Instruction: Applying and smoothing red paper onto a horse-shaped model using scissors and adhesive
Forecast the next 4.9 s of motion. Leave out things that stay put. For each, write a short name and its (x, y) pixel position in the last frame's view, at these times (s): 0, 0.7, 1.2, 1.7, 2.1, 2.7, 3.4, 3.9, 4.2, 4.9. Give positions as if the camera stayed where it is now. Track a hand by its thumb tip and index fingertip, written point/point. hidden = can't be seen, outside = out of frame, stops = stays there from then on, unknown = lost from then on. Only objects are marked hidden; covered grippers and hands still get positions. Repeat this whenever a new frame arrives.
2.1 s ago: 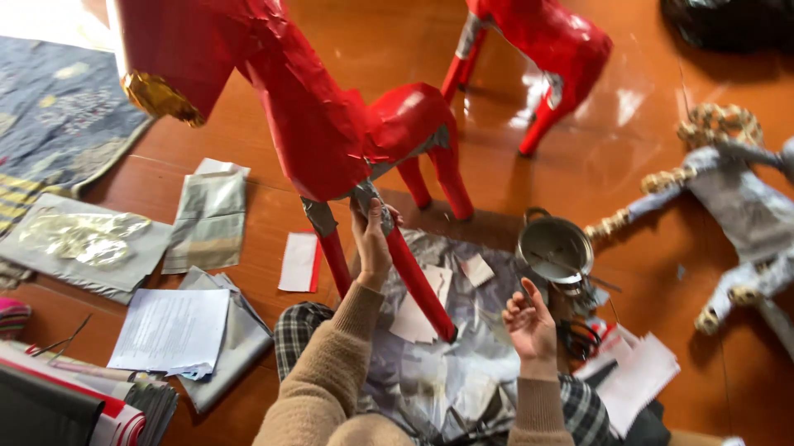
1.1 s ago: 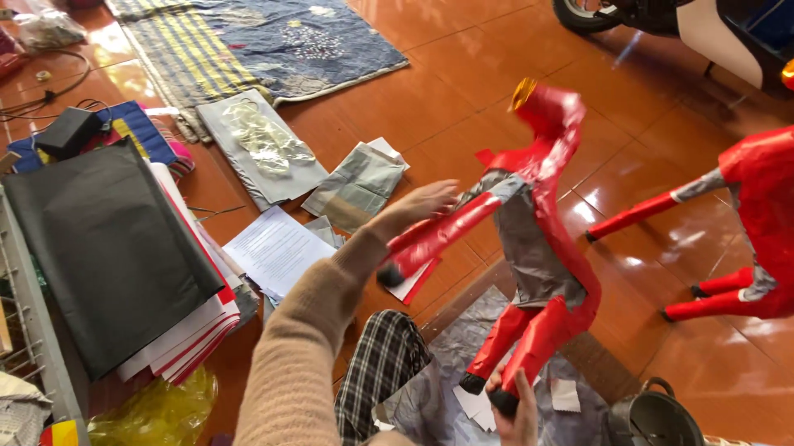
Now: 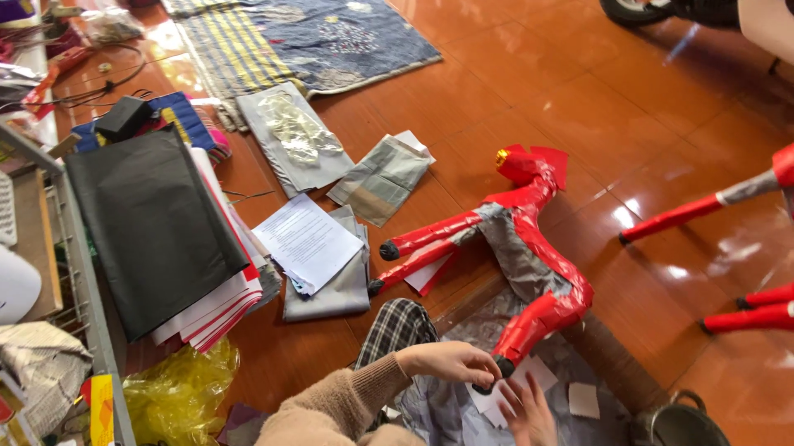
left hand: (491, 381)/(500, 381) (520, 439)/(528, 437) (518, 439)/(519, 438) outside/(496, 444) outside outside outside outside outside outside
right hand: (526, 388)/(532, 372) outside outside outside outside outside outside outside outside outside

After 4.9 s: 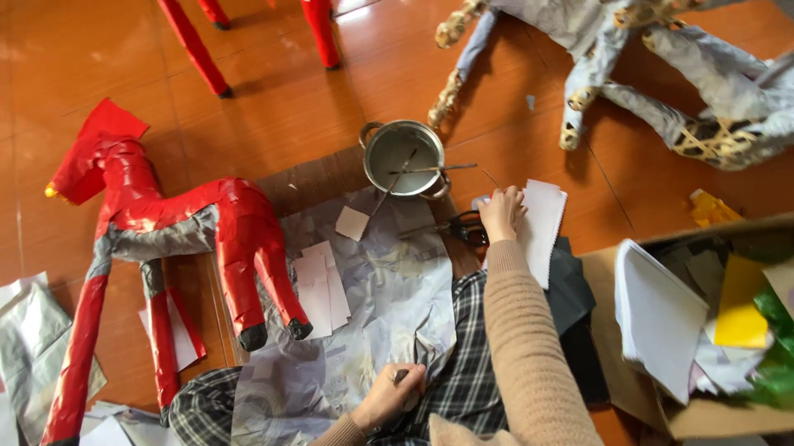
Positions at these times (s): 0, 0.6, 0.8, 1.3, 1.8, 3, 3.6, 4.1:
red paper horse with gold muzzle: (167, 223) (167, 223) (167, 223) (167, 223) (170, 221) (207, 286) (202, 284) (197, 281)
small crumpled grey paper scrap: (399, 375) (308, 356) (285, 379) (218, 435) hidden (262, 304) (257, 292) hidden
left hand: (423, 366)/(420, 394) (336, 332)/(346, 314) (314, 337)/(338, 325) (232, 387)/(254, 405) (212, 396)/(221, 408) (308, 322)/(292, 311) (290, 308)/(280, 289) (274, 294)/(260, 273)
right hand: (481, 201)/(491, 201) (447, 236)/(453, 238) (324, 364)/(322, 362) (246, 416)/(233, 419) (241, 325)/(192, 327) (330, 362)/(336, 309) (328, 364)/(331, 311) (324, 368)/(326, 313)

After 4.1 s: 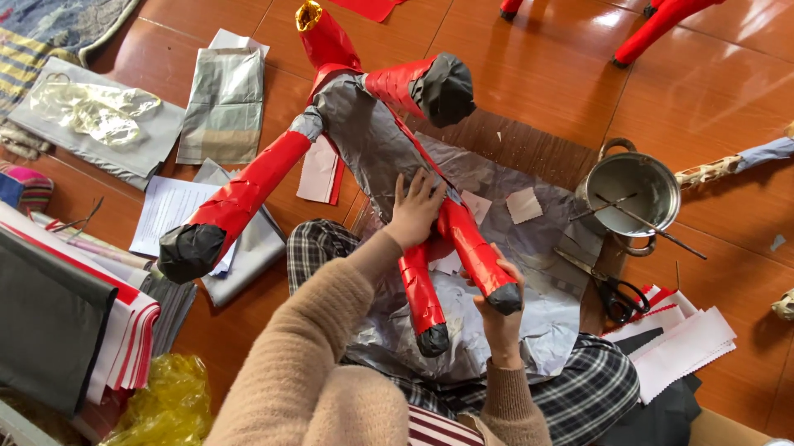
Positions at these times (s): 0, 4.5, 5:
red paper horse with gold muzzle: (378, 146) (437, 226) (444, 228)
left hand: (436, 207)/(443, 183) (267, 141)/(264, 136) (277, 128)/(268, 111)

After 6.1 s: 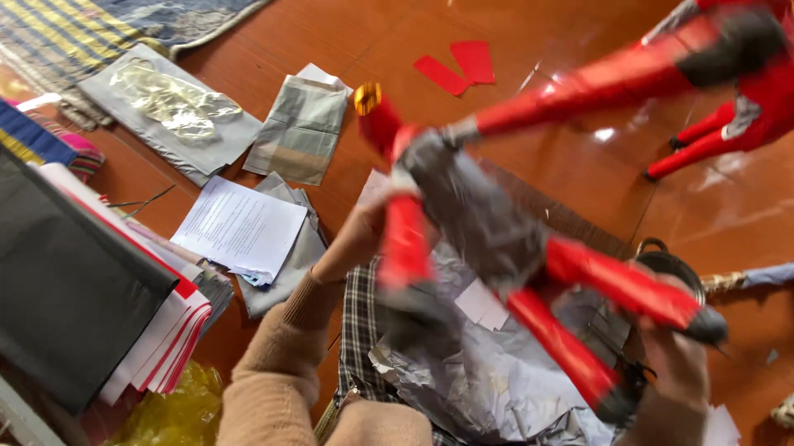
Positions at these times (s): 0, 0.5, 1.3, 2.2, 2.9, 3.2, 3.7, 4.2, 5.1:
red paper horse with gold muzzle: (471, 211) (424, 121) (416, 118) stops
red paper strip with white back: hidden hidden (481, 296) (475, 287) (481, 279) (480, 279) (475, 282) stops
small stack of white-backed paper strips: (481, 305) (481, 305) (497, 296) (588, 349) stops
thin wooden glue brush: hidden hidden (639, 298) (639, 298) (626, 298) (611, 292) (493, 276) (492, 348) (508, 295)
left hand: (411, 215)/(416, 198) (426, 343)/(436, 333) (470, 308)/(457, 287) (465, 300)/(456, 288) (478, 288)/(474, 284) (481, 296)/(479, 286) (470, 296)/(470, 296) (467, 291)/(460, 294) (464, 292)/(458, 293)
right hand: (639, 323)/(641, 278) (433, 225)/(448, 188) (495, 311)/(507, 311) (649, 321)/(647, 316) (613, 320)/(622, 313) (599, 319)/(591, 312) (506, 308)/(498, 293) (492, 366)/(488, 348) (508, 323)/(509, 302)

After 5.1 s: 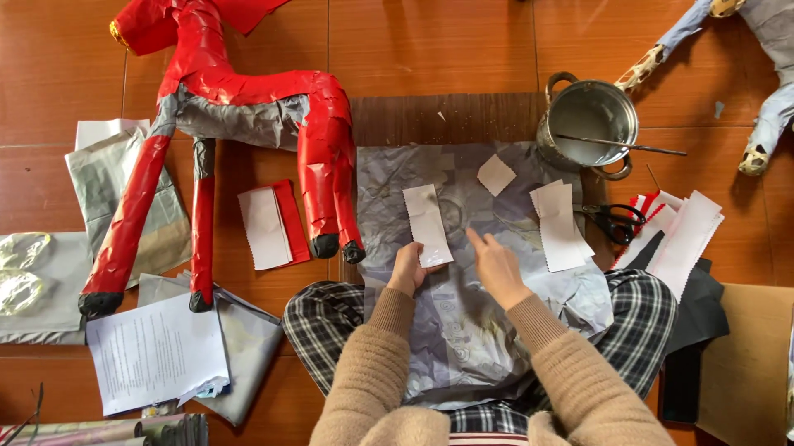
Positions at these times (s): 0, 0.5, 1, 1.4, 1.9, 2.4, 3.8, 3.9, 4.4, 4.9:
red paper horse with gold muzzle: (246, 105) (246, 105) (246, 105) (246, 105) (246, 105) outside (455, 86) (455, 87) (456, 86) (462, 93)
red paper strip with white back: (427, 225) (427, 226) (428, 225) (451, 221) (490, 287) (544, 308) (493, 150) (495, 149) (500, 154) (513, 177)
thin wooden glue brush: (464, 225) (446, 206) (504, 163) (601, 161) stops
left hand: (424, 244)/(421, 244) (423, 245)/(420, 245) (426, 242)/(425, 242) (440, 229)/(448, 229) (386, 193)/(349, 161) (250, 177)/(207, 133) (468, 157)/(458, 107) (473, 155)/(466, 105) (475, 157)/(474, 106) (484, 168)/(438, 104)
right hand: (479, 255)/(468, 234) (470, 244)/(457, 230) (526, 210)/(517, 199) (528, 198)/(524, 185) (529, 278)/(537, 281) (580, 319)/(576, 311) (507, 108)/(520, 95) (508, 107)/(521, 94) (510, 105)/(534, 69) (546, 180)/(572, 102)

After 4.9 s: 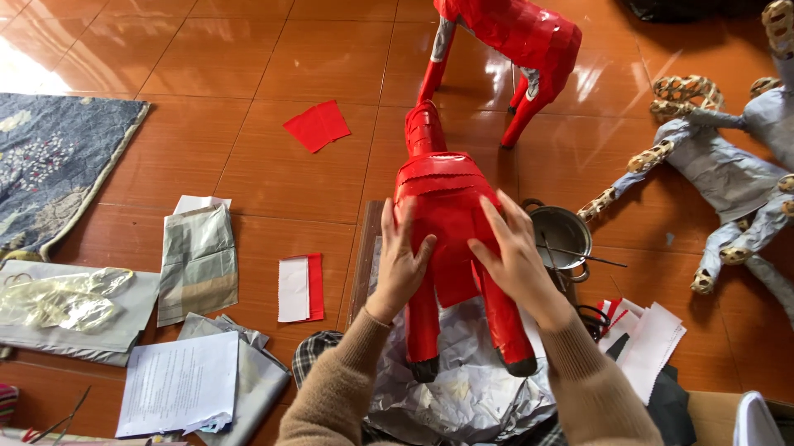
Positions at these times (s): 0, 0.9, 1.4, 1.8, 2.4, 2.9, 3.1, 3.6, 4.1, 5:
red paper horse with gold muzzle: (443, 198) (453, 198) (456, 199) (446, 195) (414, 175) (410, 174) (411, 176) (408, 175) (398, 175) (388, 174)
red paper strip with white back: (452, 242) (460, 231) (460, 231) (449, 225) (417, 199) (410, 198) (410, 199) (408, 200) (398, 199) (385, 196)
left hand: (436, 235)/(413, 198) (452, 248)/(408, 211) (454, 250)/(412, 213) (446, 248)/(406, 218) (415, 223)/(403, 217) (412, 217)/(404, 218) (412, 218)/(405, 221) (408, 217)/(403, 223) (404, 218)/(401, 226) (382, 220)/(386, 228)
right hand: (470, 244)/(479, 202) (464, 265)/(451, 258) (465, 265)/(456, 255) (454, 258)/(449, 243) (428, 221)/(430, 214) (420, 212)/(428, 215) (416, 207)/(421, 207) (417, 211)/(418, 211) (407, 206)/(406, 205) (387, 212)/(390, 208)

